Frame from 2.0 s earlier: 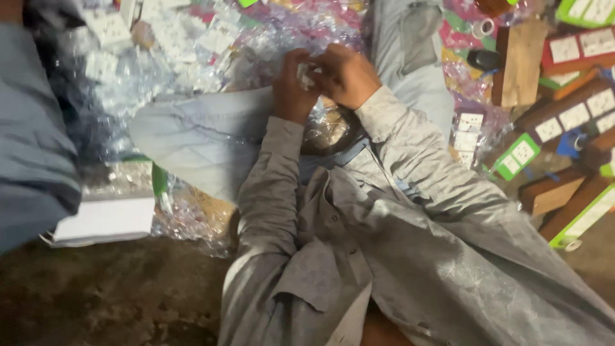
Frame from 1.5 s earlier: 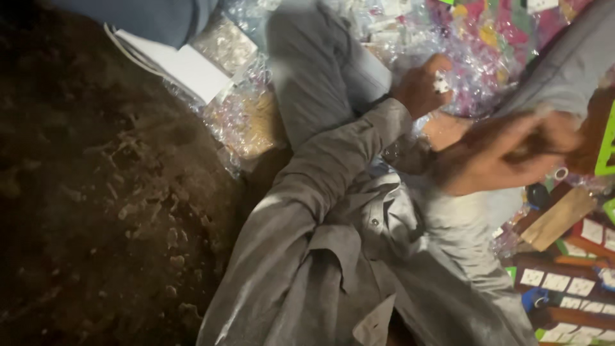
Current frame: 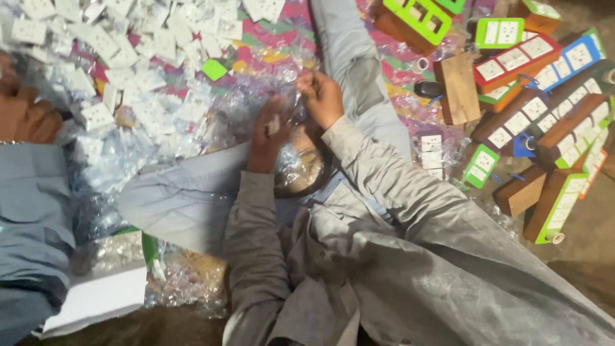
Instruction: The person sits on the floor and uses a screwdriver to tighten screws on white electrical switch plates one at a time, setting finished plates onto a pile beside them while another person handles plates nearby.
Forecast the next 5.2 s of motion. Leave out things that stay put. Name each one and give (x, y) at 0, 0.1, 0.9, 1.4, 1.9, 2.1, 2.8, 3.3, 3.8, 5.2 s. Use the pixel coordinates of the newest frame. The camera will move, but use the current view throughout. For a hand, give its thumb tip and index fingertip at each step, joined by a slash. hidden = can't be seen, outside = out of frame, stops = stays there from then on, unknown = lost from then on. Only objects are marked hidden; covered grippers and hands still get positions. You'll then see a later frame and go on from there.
white switch plate: (274, 125) (259, 122) (249, 119) (267, 78) hidden hidden hidden hidden hidden hidden
white switch plate: hidden hidden hidden hidden hidden (276, 13) (254, 122) (262, 124) (272, 126) (261, 129)
yellow-handled screwdriver: hidden hidden hidden hidden hidden hidden (299, 124) (289, 134) (293, 131) (296, 115)
clear plastic wrapper: (291, 94) (303, 88) hidden hidden hidden hidden hidden hidden hidden hidden
clear plastic wrapper: hidden hidden hidden hidden hidden (276, 13) (254, 122) (262, 124) (272, 126) (266, 130)
left hand: (290, 123)/(277, 98) (274, 118)/(263, 97) (227, 117)/(237, 97) (223, 119)/(237, 114) (233, 118)/(246, 119) (239, 119)/(247, 119) (237, 115)/(250, 112) (248, 117)/(255, 119) (258, 119)/(258, 115) (235, 121)/(257, 123)
right hand: (299, 84)/(299, 82) (317, 70)/(318, 69) (272, 118)/(269, 95) (275, 70)/(275, 80) (264, 6)/outside (266, 17)/outside (299, 129)/(285, 114) (290, 139)/(286, 134) (290, 132)/(296, 124) (294, 117)/(302, 125)

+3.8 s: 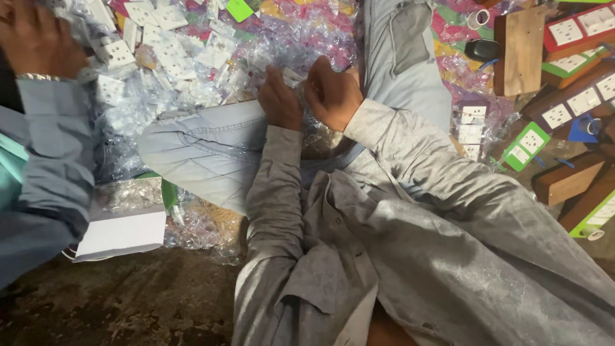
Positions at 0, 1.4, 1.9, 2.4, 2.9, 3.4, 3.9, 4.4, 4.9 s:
white switch plate: (291, 78) (279, 81) (296, 78) (305, 75) (290, 87) (266, 95) (259, 103) (286, 107) (287, 98)
yellow-handled screwdriver: (311, 85) (317, 68) (326, 61) (335, 55) (334, 57) (331, 61) (328, 65) (345, 58) (355, 52)
clear plastic wrapper: (291, 78) (285, 83) (299, 78) (307, 77) (302, 77) (290, 99) (300, 83) (315, 78) (322, 71)
left hand: (276, 69)/(277, 64) (252, 70)/(276, 75) (284, 68)/(293, 75) (280, 63)/(297, 65) (261, 66)/(289, 73) (236, 79)/(262, 85) (224, 81)/(250, 98) (243, 72)/(266, 100) (246, 73)/(266, 94)
right hand: (309, 86)/(315, 78) (316, 69)/(323, 80) (301, 77)/(302, 70) (316, 60)/(314, 64) (317, 64)/(318, 66) (308, 112)/(305, 109) (311, 78)/(311, 77) (325, 56)/(328, 55) (334, 49)/(339, 49)

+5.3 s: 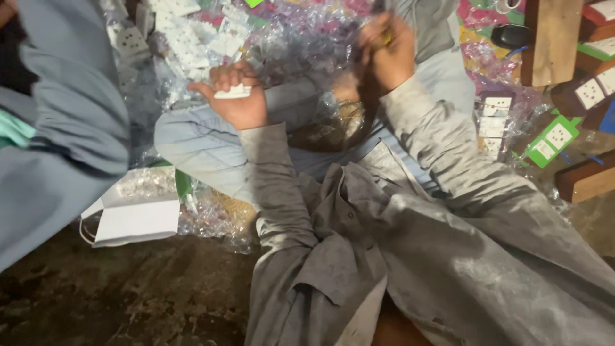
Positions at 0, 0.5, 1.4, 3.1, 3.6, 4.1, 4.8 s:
white switch plate: (233, 91) (281, 61) (321, 37) hidden hidden hidden hidden
white switch plate: hidden hidden hidden hidden hidden outside (286, 57)
yellow-handled screwdriver: (384, 35) (397, 18) (349, 43) hidden hidden outside (324, 78)
clear plastic wrapper: hidden hidden hidden hidden hidden outside (286, 57)
left hand: (184, 86)/(217, 90) (262, 58)/(268, 36) (304, 52)/(307, 37) (287, 81)/(281, 81) (280, 72)/(277, 76) (290, 48)/(293, 46) (267, 54)/(278, 51)
right hand: (369, 31)/(372, 29) (369, 6)/(382, 9) (323, 50)/(331, 33) unknown

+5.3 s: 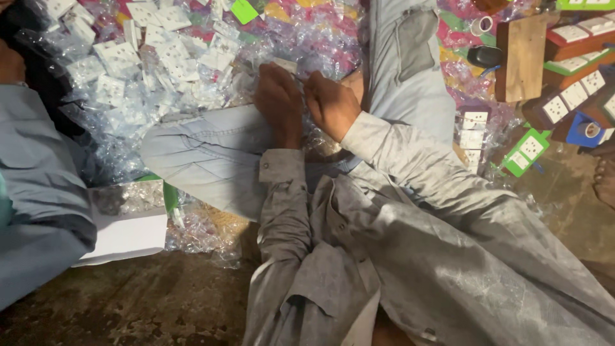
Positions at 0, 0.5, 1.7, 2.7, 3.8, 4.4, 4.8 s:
white switch plate: (284, 68) (292, 71) (290, 77) (303, 72) (281, 84) (287, 86) (292, 86)
yellow-handled screwdriver: (307, 86) (308, 80) hidden (344, 53) hidden (352, 49) (356, 45)
clear plastic wrapper: (284, 68) (292, 71) (290, 77) (307, 72) (300, 83) (320, 65) (323, 60)
left hand: (275, 65)/(279, 72) (275, 67)/(286, 75) (280, 75)/(278, 66) (278, 69)/(301, 69) (252, 61)/(272, 73) (245, 65)/(272, 79) (258, 70)/(283, 75)
right hand: (307, 92)/(311, 86) (305, 84)/(315, 77) (304, 88)/(315, 66) (321, 57)/(319, 62) (309, 73)/(307, 77) (335, 50)/(332, 55) (345, 41)/(344, 47)

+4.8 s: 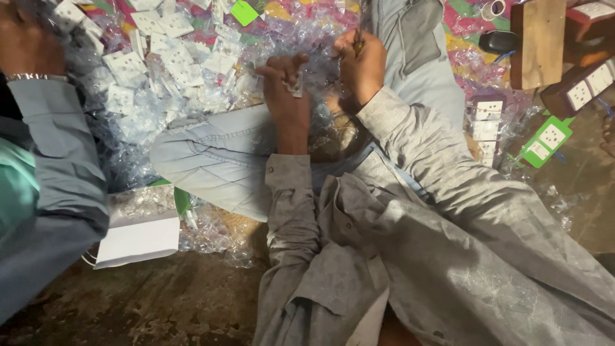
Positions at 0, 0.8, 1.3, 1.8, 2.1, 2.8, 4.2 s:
white switch plate: (293, 86) (262, 94) (277, 86) (280, 86) (290, 77) (265, 87) (292, 62)
left hand: (258, 72)/(284, 76) (225, 85)/(258, 67) (255, 79)/(282, 61) (246, 63)/(281, 59) (259, 57)/(286, 59) (242, 74)/(260, 67) (280, 70)/(277, 66)
right hand: (346, 37)/(345, 42) (308, 67)/(312, 45) (293, 104)/(288, 85) (292, 85)/(292, 82) (170, 204)/(153, 197) (365, 13)/(359, 10) (323, 71)/(319, 57)

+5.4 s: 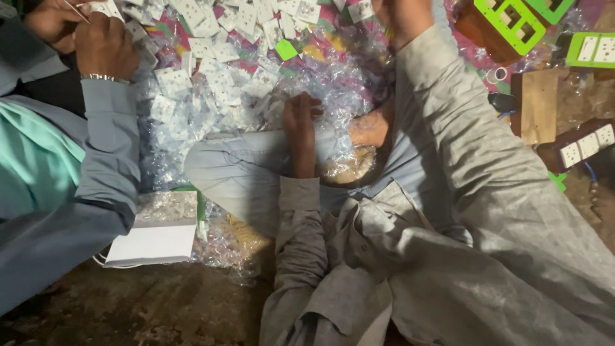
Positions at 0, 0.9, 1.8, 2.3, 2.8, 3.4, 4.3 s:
white switch plate: hidden (280, 37) (304, 106) (307, 106) (303, 110) (307, 109) (310, 115)
left hand: (304, 95)/(308, 97) (301, 89)/(305, 90) (283, 95)/(301, 101) (289, 96)/(298, 101) (284, 103)/(291, 101) (290, 104)/(298, 106) (302, 109)/(294, 95)

